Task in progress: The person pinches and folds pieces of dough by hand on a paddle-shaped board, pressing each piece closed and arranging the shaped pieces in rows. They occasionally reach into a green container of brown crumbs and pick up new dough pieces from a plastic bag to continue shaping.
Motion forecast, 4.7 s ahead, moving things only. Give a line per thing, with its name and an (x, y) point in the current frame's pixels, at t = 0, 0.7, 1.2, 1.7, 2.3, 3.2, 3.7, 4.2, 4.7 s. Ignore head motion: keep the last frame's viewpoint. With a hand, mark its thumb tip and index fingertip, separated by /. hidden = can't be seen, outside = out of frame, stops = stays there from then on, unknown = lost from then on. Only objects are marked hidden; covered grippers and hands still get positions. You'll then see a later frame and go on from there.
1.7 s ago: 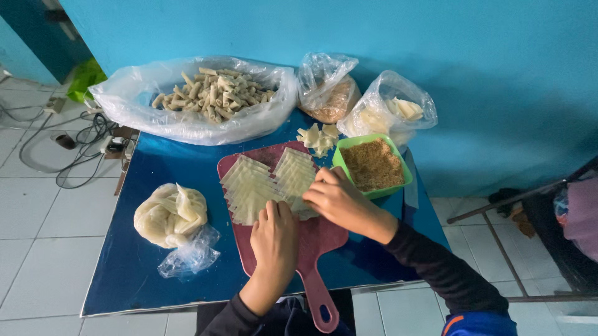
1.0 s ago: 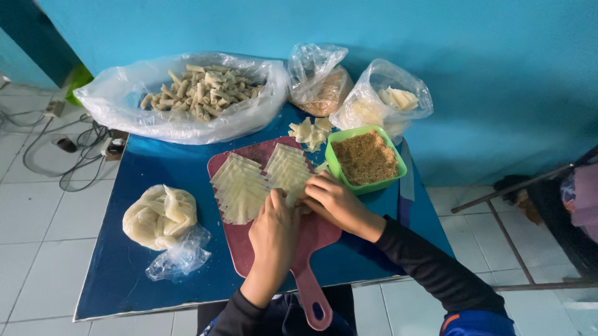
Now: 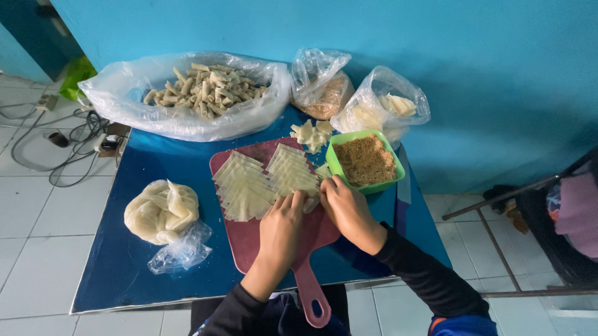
left hand: (305, 204)/(301, 200) (303, 205)/(301, 191) (301, 206)/(301, 193) (302, 207)/(302, 189) (292, 212)/(293, 201) (296, 196)/(291, 190) (295, 201)/(295, 193) (294, 203)/(294, 197) (301, 196)/(296, 193)
right hand: (321, 196)/(324, 192) (319, 197)/(321, 185) (320, 196)/(325, 189) (308, 198)/(309, 190) (313, 208)/(307, 201) (309, 200)/(305, 194) (306, 197)/(306, 187) (306, 203)/(304, 194) (309, 198)/(308, 191)

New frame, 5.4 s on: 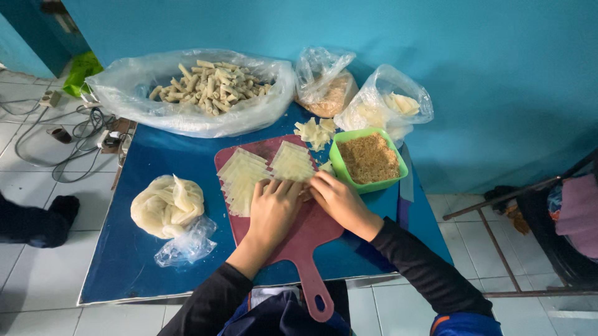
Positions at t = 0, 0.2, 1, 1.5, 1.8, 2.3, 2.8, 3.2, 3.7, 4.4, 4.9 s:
thin pale dough wrapper: (306, 192) (305, 193) (303, 191) (301, 183) (296, 180) (300, 166) (306, 164) (304, 165) (257, 107) hidden hidden
left hand: (300, 197)/(298, 188) (299, 192)/(297, 187) (296, 190)/(295, 181) (293, 189)/(294, 173) (282, 188)/(281, 163) (277, 192)/(278, 172) (285, 192)/(301, 164) (282, 189)/(304, 162) (268, 191)/(258, 190) (253, 209)/(260, 186) (236, 211)/(238, 187)
right hand: (311, 192)/(311, 185) (310, 193)/(311, 186) (309, 190)/(308, 183) (314, 188)/(307, 178) (313, 186)/(303, 175) (311, 168)/(308, 160) (320, 163)/(310, 161) (317, 165)/(306, 166) (283, 115)/(277, 94) (389, 152)/(383, 150) (360, 164)/(363, 163)

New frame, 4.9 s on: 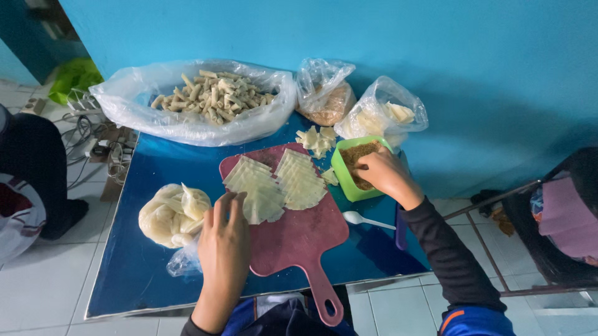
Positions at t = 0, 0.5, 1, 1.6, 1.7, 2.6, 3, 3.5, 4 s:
thin pale dough wrapper: (261, 205) (261, 205) (261, 205) (261, 205) (261, 205) (249, 208) (250, 208) (253, 208) (256, 207)
left hand: (241, 219)/(242, 195) (243, 215)/(234, 221) (279, 217)/(273, 211) (251, 219)/(251, 206) (239, 226)/(240, 215) (259, 223)/(240, 223) (254, 220)/(240, 220) (250, 219)/(239, 215) (247, 216)/(238, 220)
right hand: (358, 170)/(360, 169) (361, 163)/(362, 162) (364, 167)/(366, 166) (372, 164)/(372, 162) (372, 156)/(372, 156) (265, 217)/(261, 208) (264, 216)/(263, 209) (264, 212)/(262, 205) (264, 210)/(263, 201)

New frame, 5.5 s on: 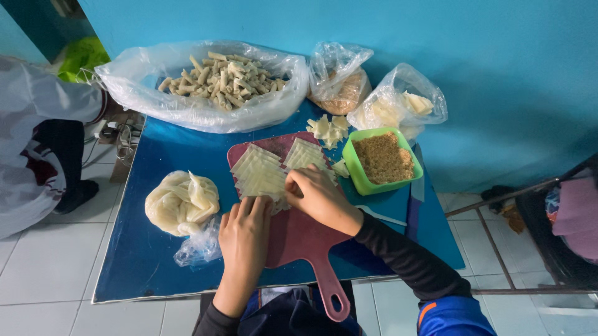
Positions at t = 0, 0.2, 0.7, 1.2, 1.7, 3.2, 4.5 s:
left hand: (268, 208)/(266, 202) (268, 208)/(265, 202) (268, 207)/(266, 202) (267, 208)/(266, 202) (269, 207)/(266, 202) (258, 223)/(264, 206) (270, 198)/(263, 192)
right hand: (288, 196)/(292, 187) (288, 196)/(292, 188) (288, 193)/(292, 188) (276, 190)/(275, 189) (290, 197)/(294, 190) (290, 205)/(279, 202) (278, 196)/(275, 188)

